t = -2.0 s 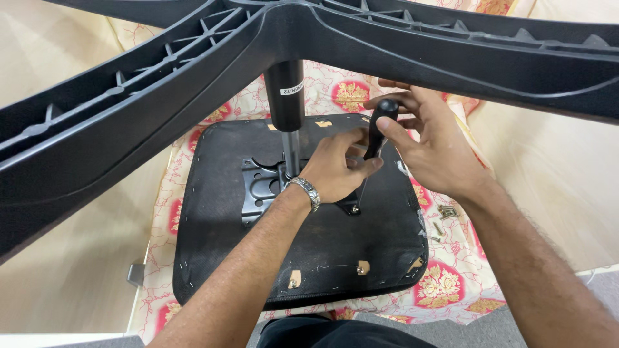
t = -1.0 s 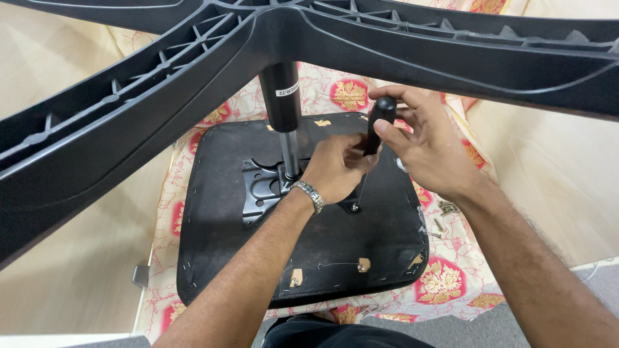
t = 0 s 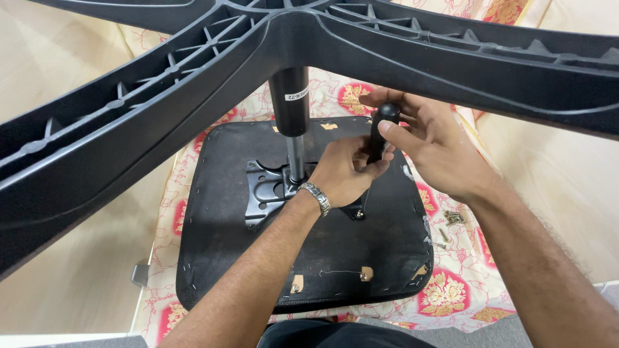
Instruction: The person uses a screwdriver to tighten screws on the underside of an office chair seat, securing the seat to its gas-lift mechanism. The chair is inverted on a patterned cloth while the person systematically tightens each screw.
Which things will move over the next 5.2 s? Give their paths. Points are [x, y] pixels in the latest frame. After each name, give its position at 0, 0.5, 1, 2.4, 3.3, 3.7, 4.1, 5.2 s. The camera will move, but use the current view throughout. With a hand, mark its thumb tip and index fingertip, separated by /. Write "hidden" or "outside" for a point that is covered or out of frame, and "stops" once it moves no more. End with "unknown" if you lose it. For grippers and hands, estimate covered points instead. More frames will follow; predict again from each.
black-handled screwdriver: [375, 155] [376, 152] [376, 154] [370, 146] [379, 152] [381, 154] [381, 154] [445, 205]
left hand: [397, 162]/[389, 154] [388, 161]/[384, 152] [392, 162]/[388, 151] [397, 155]/[372, 139] [400, 171]/[370, 150] [395, 175]/[375, 165] [382, 173]/[385, 167] [361, 220]/[365, 213]
right hand: [383, 127]/[370, 95] [391, 120]/[382, 90] [385, 123]/[381, 97] [375, 123]/[368, 86] [379, 114]/[374, 99] [380, 124]/[380, 107] [388, 118]/[384, 92] [484, 178]/[480, 182]

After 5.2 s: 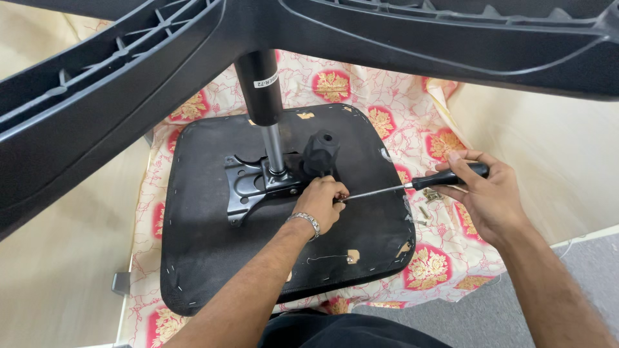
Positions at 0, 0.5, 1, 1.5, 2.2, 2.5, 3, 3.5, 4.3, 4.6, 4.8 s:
black-handled screwdriver: [421, 183] [452, 189] [439, 195] [441, 211] [370, 197] [372, 201] [383, 205] [393, 197] [400, 204] [376, 202] [378, 199]
left hand: [343, 205]/[346, 198] [344, 197]/[337, 191] [344, 193]/[332, 206] [330, 185]/[321, 200] [260, 279]/[204, 233] [260, 278]/[206, 234] [260, 277]/[209, 235] [260, 277]/[207, 234] [279, 252]/[225, 209] stops
right hand: [455, 154]/[452, 159] [502, 150]/[496, 158] [467, 147]/[467, 148] [402, 159]/[412, 171] [339, 202]/[352, 186] [342, 206]/[340, 196] [341, 202]/[344, 187] [352, 205]/[341, 196] [343, 203]/[345, 189] [335, 204]/[351, 200] [342, 201]/[344, 194]

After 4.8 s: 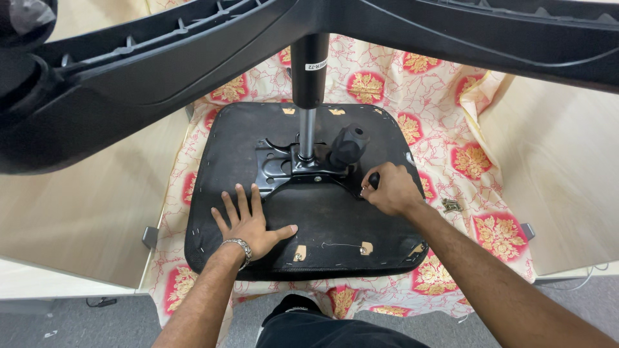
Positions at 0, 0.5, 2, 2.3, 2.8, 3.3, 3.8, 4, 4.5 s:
black-handled screwdriver: [399, 196] [445, 231] [422, 202] [399, 208] [392, 200] [398, 207] [394, 211] [404, 212] [396, 216]
small metal screw: [362, 196] [409, 188] hidden hidden hidden hidden hidden hidden hidden
right hand: [364, 193]/[366, 188] [408, 198]/[415, 190] [437, 137]/[434, 162] [407, 151]/[406, 173] [388, 188]/[404, 161] [397, 193]/[416, 165] [392, 207]/[403, 180] [397, 202]/[411, 187] [389, 210]/[400, 199]

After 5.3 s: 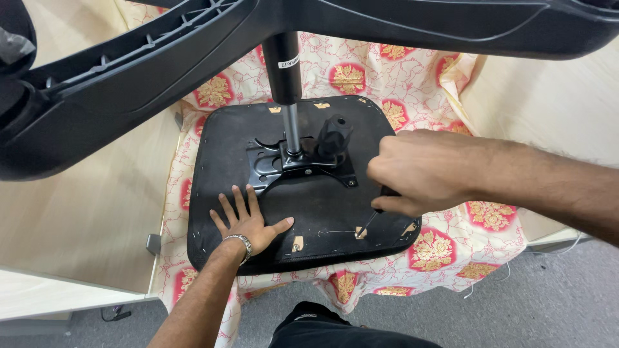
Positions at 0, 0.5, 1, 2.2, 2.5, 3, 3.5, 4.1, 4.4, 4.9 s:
black-handled screwdriver: [384, 201] [389, 204] [424, 187] [429, 182] [434, 181] [405, 179] [405, 195] [401, 208] [400, 209] [389, 211]
left hand: [292, 222]/[248, 188] [292, 223]/[247, 186] [262, 234]/[228, 204] [226, 227]/[203, 223] [230, 231]/[204, 233] [275, 215]/[246, 191] [281, 213]/[254, 191] stops
right hand: [384, 206]/[407, 186] [391, 206]/[418, 186] [431, 188]/[457, 189] [405, 202]/[423, 201] [406, 199]/[423, 198] [405, 185]/[423, 196] [417, 199]/[414, 188] [406, 206]/[410, 200] [402, 205]/[408, 202] [391, 206]/[409, 198]

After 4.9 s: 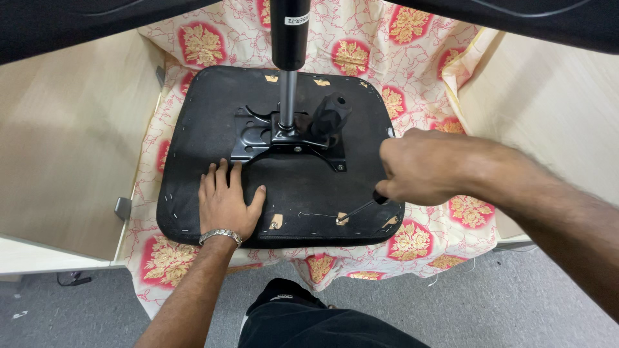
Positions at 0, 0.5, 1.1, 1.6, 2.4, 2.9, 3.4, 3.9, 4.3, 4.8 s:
black-handled screwdriver: [381, 196] [366, 202] [360, 191] [376, 193] [364, 191] [362, 194] [370, 187] [369, 184] [371, 180] [364, 176]
left hand: [261, 189]/[234, 162] [261, 188]/[234, 161] [264, 190]/[237, 164] [294, 255]/[294, 198] [290, 255]/[278, 187] [284, 249]/[277, 187] [284, 254]/[277, 185] stops
right hand: [384, 191]/[403, 185] [377, 200]/[389, 196] [362, 184]/[366, 182] [366, 199]/[380, 177] [365, 191]/[367, 182] [367, 203]/[374, 189] [367, 192]/[396, 174] [382, 188]/[387, 178] [366, 185]/[400, 167] [359, 187]/[357, 162]

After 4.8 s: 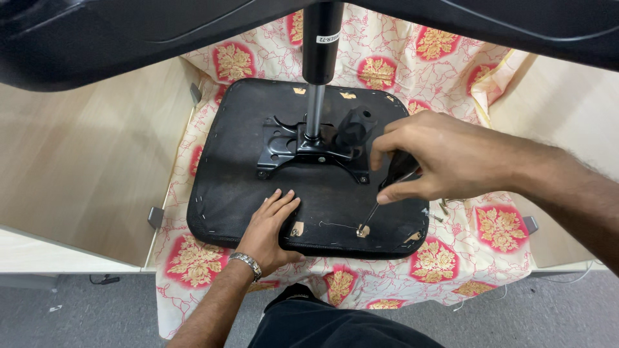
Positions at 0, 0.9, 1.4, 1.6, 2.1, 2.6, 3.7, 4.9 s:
black-handled screwdriver: [387, 188] [393, 188] [391, 181] [393, 181] [388, 177] [389, 177] [400, 186] [377, 189]
left hand: [301, 262]/[300, 196] [302, 263]/[300, 197] [302, 264]/[300, 197] [302, 263]/[299, 197] [304, 262]/[300, 196] [304, 265]/[301, 198] [319, 255]/[297, 199] [320, 248]/[298, 198]
right hand: [382, 197]/[380, 173] [392, 148]/[391, 143] [405, 158]/[398, 138] [406, 153]/[395, 135] [406, 142]/[404, 116] [401, 137]/[404, 104] [416, 132]/[419, 128] [412, 127]/[385, 129]

